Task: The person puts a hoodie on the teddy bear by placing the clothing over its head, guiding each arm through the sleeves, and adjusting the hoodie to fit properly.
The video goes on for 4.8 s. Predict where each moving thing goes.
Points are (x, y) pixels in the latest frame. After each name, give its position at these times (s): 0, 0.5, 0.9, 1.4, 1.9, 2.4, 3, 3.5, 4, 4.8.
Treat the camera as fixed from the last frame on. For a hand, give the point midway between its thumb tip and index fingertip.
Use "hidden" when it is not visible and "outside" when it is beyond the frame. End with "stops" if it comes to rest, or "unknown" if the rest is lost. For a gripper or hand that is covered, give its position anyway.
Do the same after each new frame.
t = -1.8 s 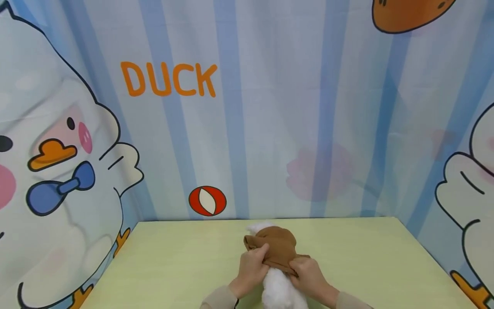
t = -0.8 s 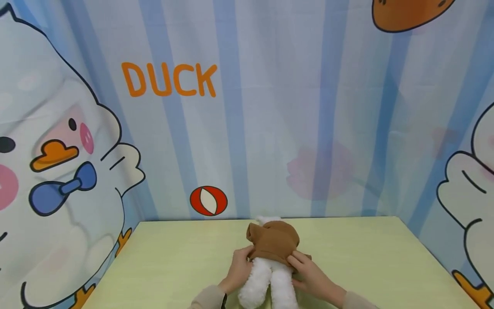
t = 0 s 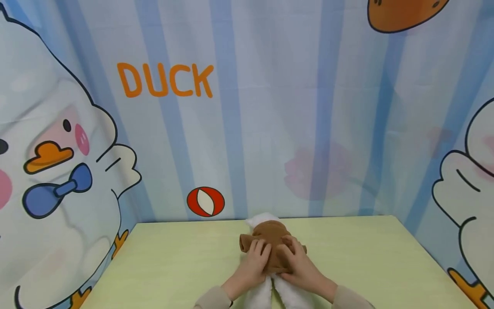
small brown hoodie: (272, 245) (271, 250) (271, 255) (274, 256) (272, 256) (274, 257) (274, 261) (275, 259) stops
left hand: (269, 249) (268, 252) (261, 232) (264, 230) (263, 232) (265, 235) (260, 236) (263, 240) (259, 237) unknown
right hand: (274, 254) (275, 235) (278, 237) (279, 236) (282, 234) (279, 237) (283, 237) (276, 235) (281, 232) (297, 248)

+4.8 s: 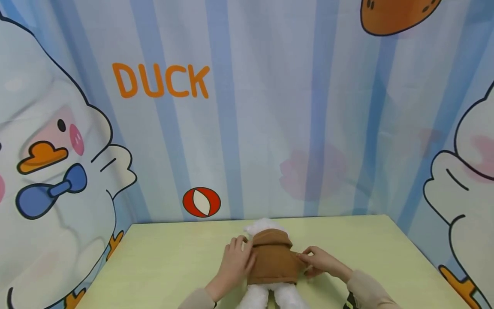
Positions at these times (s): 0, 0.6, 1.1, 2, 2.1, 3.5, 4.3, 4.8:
right hand: (292, 247) (281, 268) (285, 241) (275, 226) (274, 227) (279, 238) (289, 244) (281, 238)

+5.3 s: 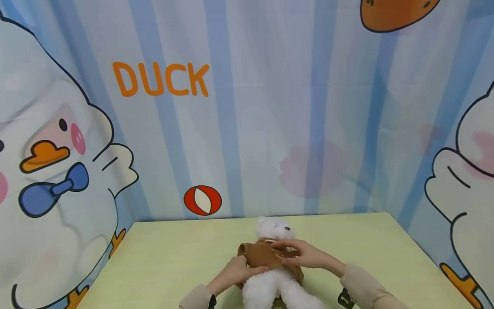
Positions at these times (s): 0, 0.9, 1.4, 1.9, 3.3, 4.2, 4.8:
small brown hoodie: (267, 256) (271, 252) (273, 253) (275, 255) (281, 258) stops
left hand: (263, 260) (259, 258) (266, 250) (272, 250) (278, 260) stops
right hand: (274, 245) (289, 253) (286, 242) (284, 247) (293, 258) (297, 239) (299, 237)

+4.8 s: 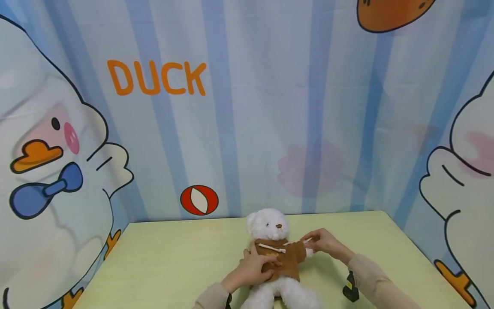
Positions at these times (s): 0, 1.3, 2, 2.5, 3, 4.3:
small brown hoodie: (279, 259) (270, 256) (269, 257) (269, 256) (273, 255) (270, 259)
left hand: (275, 260) (243, 250) (247, 260) (249, 255) (255, 253) (243, 260)
right hand: (296, 236) (285, 239) stops

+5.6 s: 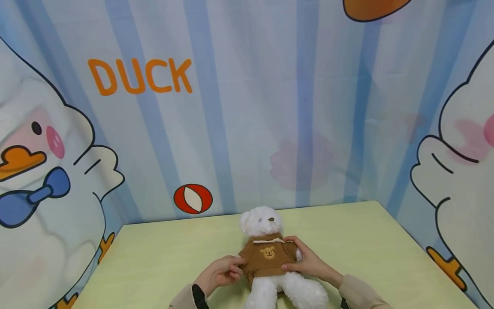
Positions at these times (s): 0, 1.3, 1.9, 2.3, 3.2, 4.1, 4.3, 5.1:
white teddy bear: (271, 259) (264, 255) (265, 255) (263, 254) (263, 256) (267, 256) (266, 256) (264, 251)
small brown hoodie: (268, 257) (264, 250) (264, 250) (262, 248) (262, 250) (265, 252) (265, 253) (262, 244)
left hand: (244, 253) (235, 240) (236, 241) (242, 241) (258, 248) (252, 261) (251, 267) unknown
right hand: (279, 244) (282, 232) (285, 230) (277, 234) (269, 247) (276, 255) (280, 261) (277, 255)

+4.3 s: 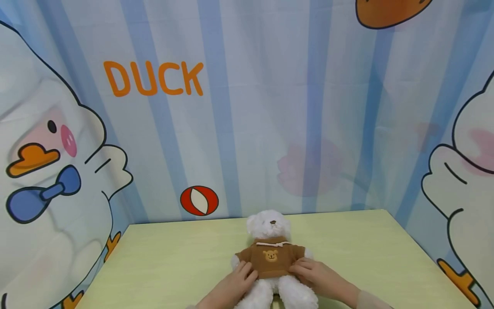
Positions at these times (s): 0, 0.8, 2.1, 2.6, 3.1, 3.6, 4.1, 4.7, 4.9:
small brown hoodie: (271, 258) (269, 248) (270, 249) (268, 249) (267, 247) (268, 248) (267, 249) (265, 252) (265, 253)
right hand: (286, 266) (283, 260) (276, 236) (292, 255) (290, 255) (287, 262) (289, 250) (275, 259) (277, 262)

